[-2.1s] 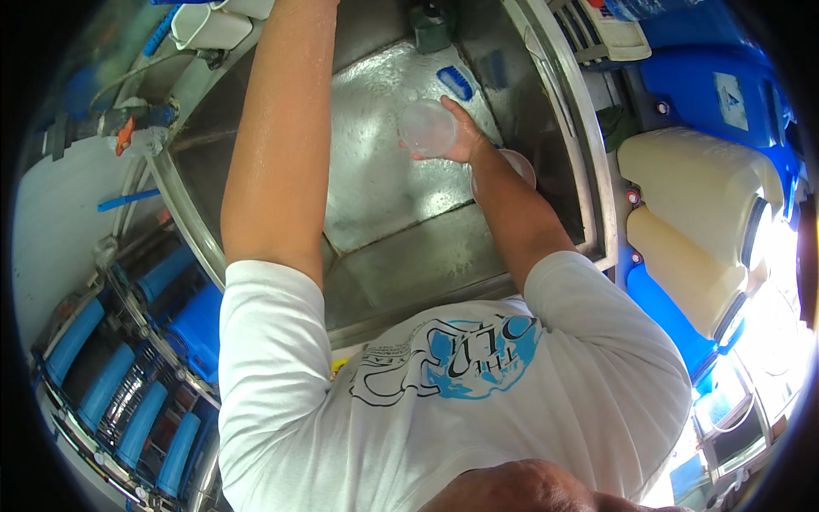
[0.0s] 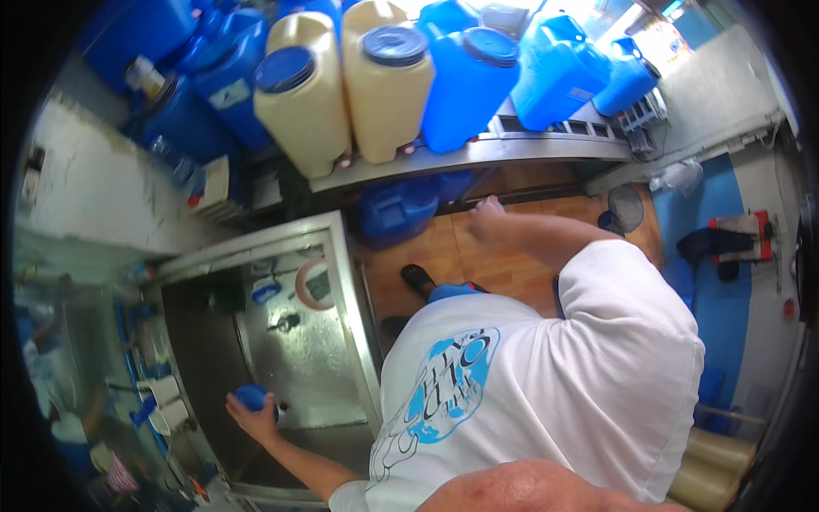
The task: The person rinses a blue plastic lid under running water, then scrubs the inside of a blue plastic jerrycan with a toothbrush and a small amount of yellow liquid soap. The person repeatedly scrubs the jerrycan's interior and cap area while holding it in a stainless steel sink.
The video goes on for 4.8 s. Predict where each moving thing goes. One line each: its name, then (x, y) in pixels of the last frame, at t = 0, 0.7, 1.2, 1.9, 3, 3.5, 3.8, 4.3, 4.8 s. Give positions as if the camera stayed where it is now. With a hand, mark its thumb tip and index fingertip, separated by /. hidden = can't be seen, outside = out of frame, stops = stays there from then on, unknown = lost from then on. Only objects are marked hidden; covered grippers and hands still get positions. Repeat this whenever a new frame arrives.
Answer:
translucent round inner lid: (490, 204) (584, 53) (574, 52) hidden hidden hidden hidden hidden hidden
large blue screw lid: (252, 398) (579, 100) (593, 52) (584, 59) (583, 65) (583, 66) (581, 65) (592, 88) (654, 213)
blue jerrycan with white lettering: (558, 74) (558, 74) (558, 74) (558, 74) (558, 74) (555, 66) (558, 69) (578, 79) (639, 199)
left hand: (255, 393)/(226, 394) (479, 191)/(423, 158) (591, 76)/(570, 40) (587, 79)/(568, 35) (584, 87)/(565, 47) (582, 86)/(564, 48) (577, 84)/(562, 47) (581, 100)/(585, 65) (627, 203)/(654, 193)
right hand: (454, 253)/(445, 231) (578, 62)/(587, 43) (573, 56)/(573, 39) (592, 55)/(590, 52) (574, 67)/(574, 43) (571, 54)/(585, 50) (572, 49)/(579, 51) (599, 55)/(597, 65) (667, 194)/(658, 194)

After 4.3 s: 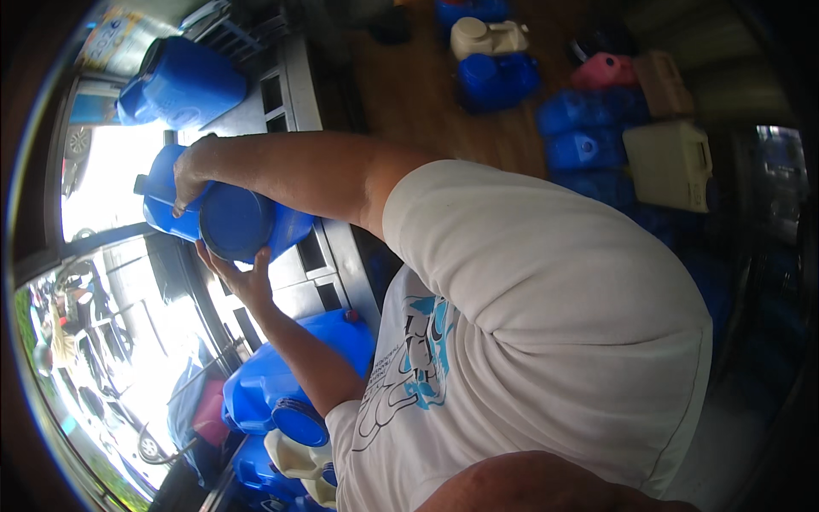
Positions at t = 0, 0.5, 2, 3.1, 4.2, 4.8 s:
large blue screw lid: (237, 221) (441, 99) (501, 111) (513, 111) stops
blue jerrycan with white lettering: (220, 205) (395, 67) (511, 119) (531, 119) stops
cream jerrycan with blue lid: (668, 164) (668, 164) (668, 164) (684, 162) (697, 228) (698, 233)
light blue jerrycan with spigot: (586, 150) (586, 150) (586, 150) (595, 109) (699, 111) (715, 169)
left hand: (268, 241)/(202, 236) (430, 153)/(397, 75) (382, 114)/(371, 109) (580, 108)/(572, 94) (682, 102)/(675, 102) (722, 154)/(716, 152)
right hand: (174, 223)/(187, 195) (390, 31)/(387, 43) (516, 119)/(520, 129) (704, 160)/(701, 170) (722, 250)/(723, 256) (718, 231)/(724, 238)

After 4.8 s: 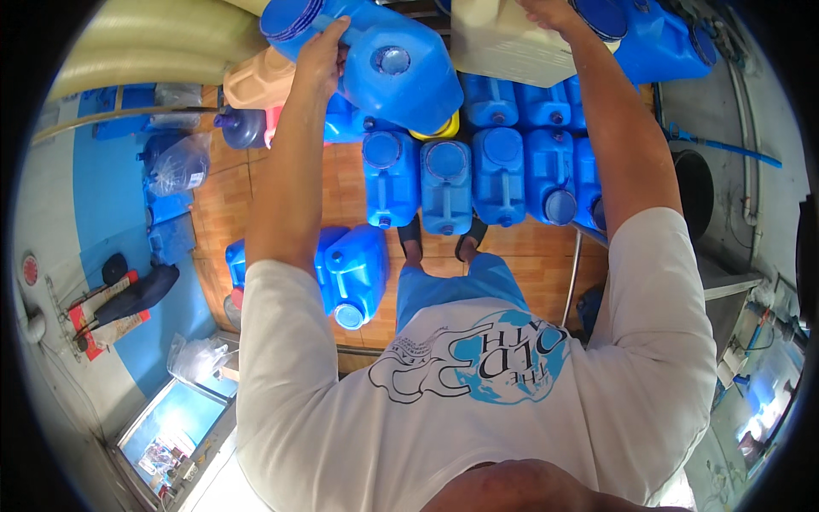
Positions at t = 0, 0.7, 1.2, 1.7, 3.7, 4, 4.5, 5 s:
cream jerrycan with blue lid: (522, 38) (534, 23) stops
light blue jerrycan with spigot: (377, 64) (386, 48) (459, 41) stops
blue wide-mouth jerrycan: (662, 45) (662, 45) (662, 45) (608, 21) (628, 295) stops
small dark blue cap: hidden hidden (661, 15) hidden (700, 364) (696, 336) (700, 344) (697, 335)
large blue screw lid: (703, 44) (703, 44) (703, 44) (701, 41) (654, 375) stops
left hand: (343, 21)/(347, 27) (352, 25)/(350, 36) (466, 83)/(457, 68) (656, 36)/(646, 2) (664, 365)/(674, 359) (686, 328)/(691, 309) (688, 335)/(691, 313) (687, 323)/(687, 304)
right hand: outside (652, 222)/(660, 210) (673, 271)/(697, 267) (663, 269)/(679, 257) (655, 378)/(671, 383) (657, 373)/(677, 378) stops

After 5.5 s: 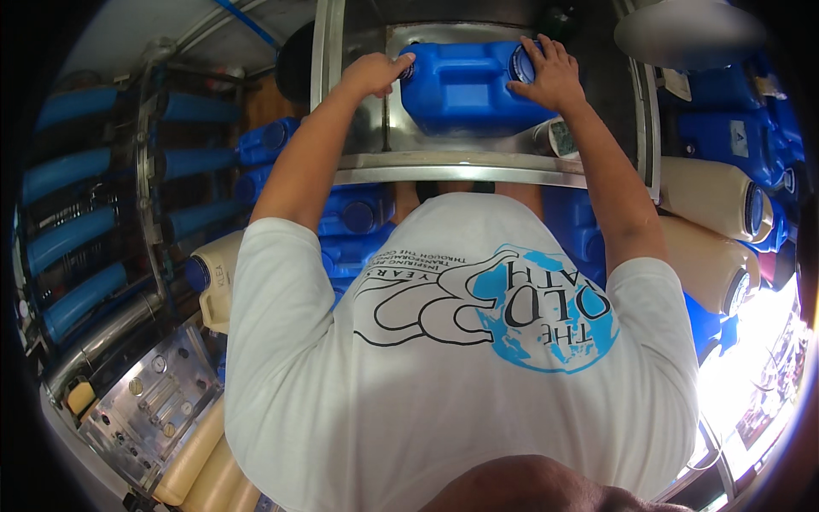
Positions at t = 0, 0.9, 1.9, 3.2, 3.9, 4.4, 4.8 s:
blue wide-mouth jerrycan: (467, 86) (469, 85) (475, 86) (480, 92) stops
small dark blue cap: (407, 67) (401, 63) (475, 39) (472, 38) (468, 37) (478, 34) (472, 28)
large blue screw lid: (527, 64) (525, 64) (526, 73) (540, 84) (539, 82) (565, 31) (486, 27)
left hand: (418, 64)/(396, 65) (409, 58)/(392, 75) (492, 49)/(469, 31) (487, 48)/(465, 26) (481, 45)/(459, 23) (491, 46)/(468, 29) (492, 36)/(467, 16)
right hand: (515, 83)/(524, 36) (515, 85)/(521, 38) (540, 99)/(513, 56) (505, 92)/(512, 72) (532, 104)/(505, 57) (590, 25)/(588, 14) (538, 61)/(537, 50)

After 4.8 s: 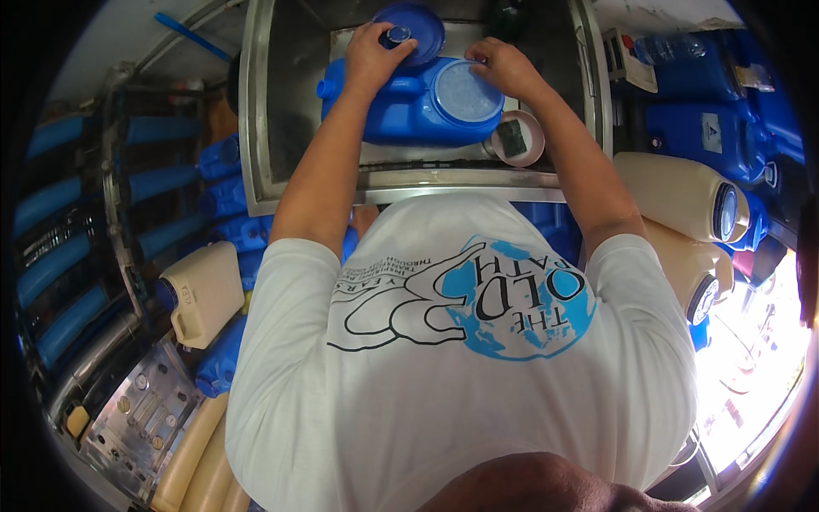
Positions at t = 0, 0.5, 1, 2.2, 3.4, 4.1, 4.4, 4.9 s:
blue wide-mouth jerrycan: (409, 102) (409, 108) (415, 102) (395, 63) (396, 74) (391, 77) stops
large blue screw lid: (412, 32) (415, 38) (422, 46) hidden hidden hidden hidden hidden
translucent round inner lid: (467, 91) (467, 95) (423, 56) hidden hidden hidden hidden hidden
green and yellow sponge: (512, 138) (512, 138) (512, 138) (512, 138) (511, 139) (514, 144) (509, 147) (517, 157)
left hand: (418, 42)/(393, 23) (417, 51)/(393, 30) (422, 56)/(396, 31) (370, 70)/(347, 62) (372, 72)/(348, 64) (380, 68)/(357, 57) stops
right hand: (471, 63)/(472, 51) (481, 61)/(480, 51) (430, 36)/(425, 13) (513, 103)/(511, 103) (532, 136)/(529, 136) (525, 138)/(523, 138) (516, 147)/(512, 144) (516, 139)/(515, 140)

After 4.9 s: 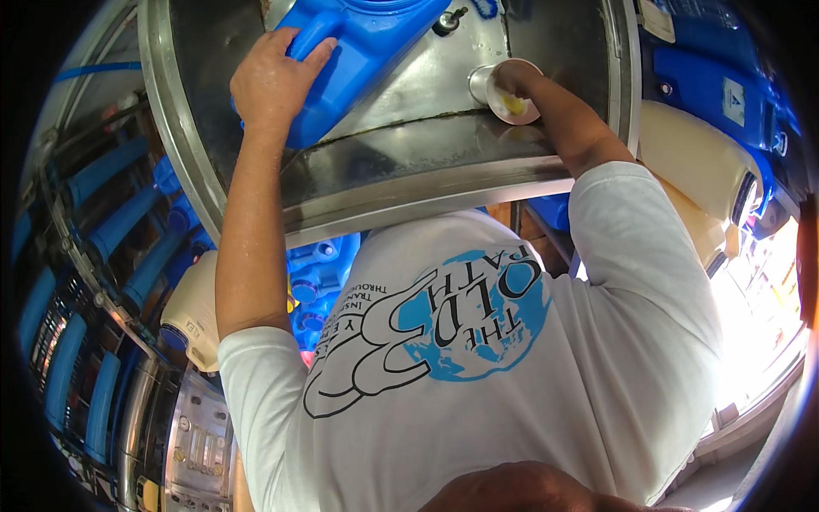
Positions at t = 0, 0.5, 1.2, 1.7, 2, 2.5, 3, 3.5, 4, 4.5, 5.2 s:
blue wide-mouth jerrycan: (343, 54) (350, 49) (340, 50) (341, 34) (340, 36) (346, 29) (346, 30) (347, 45) (342, 35) stops
blue and white toothbrush: hidden hidden (515, 79) (424, 36) (420, 41) (402, 10) outside (520, 80) (510, 69) (410, 44) (418, 42)
left hand: (333, 45)/(299, 33) (335, 42)/(300, 31) (335, 42)/(306, 31) (348, 31)/(323, 21) (352, 28)/(328, 15) (352, 23)/(332, 7) (353, 28)/(336, 9) (335, 30)/(313, 12) (337, 34)/(316, 19) (347, 27)/(326, 9) (346, 27)/(327, 10)
right hand: (508, 82)/(506, 82) (516, 87)/(516, 88) (539, 84)/(541, 89) (438, 57)/(446, 50) (440, 60)/(450, 60) (432, 45)/(444, 49) (411, 40)/(428, 54) (539, 86)/(532, 84) (539, 85)/(538, 86) (429, 65)/(443, 74) (435, 68)/(444, 78)

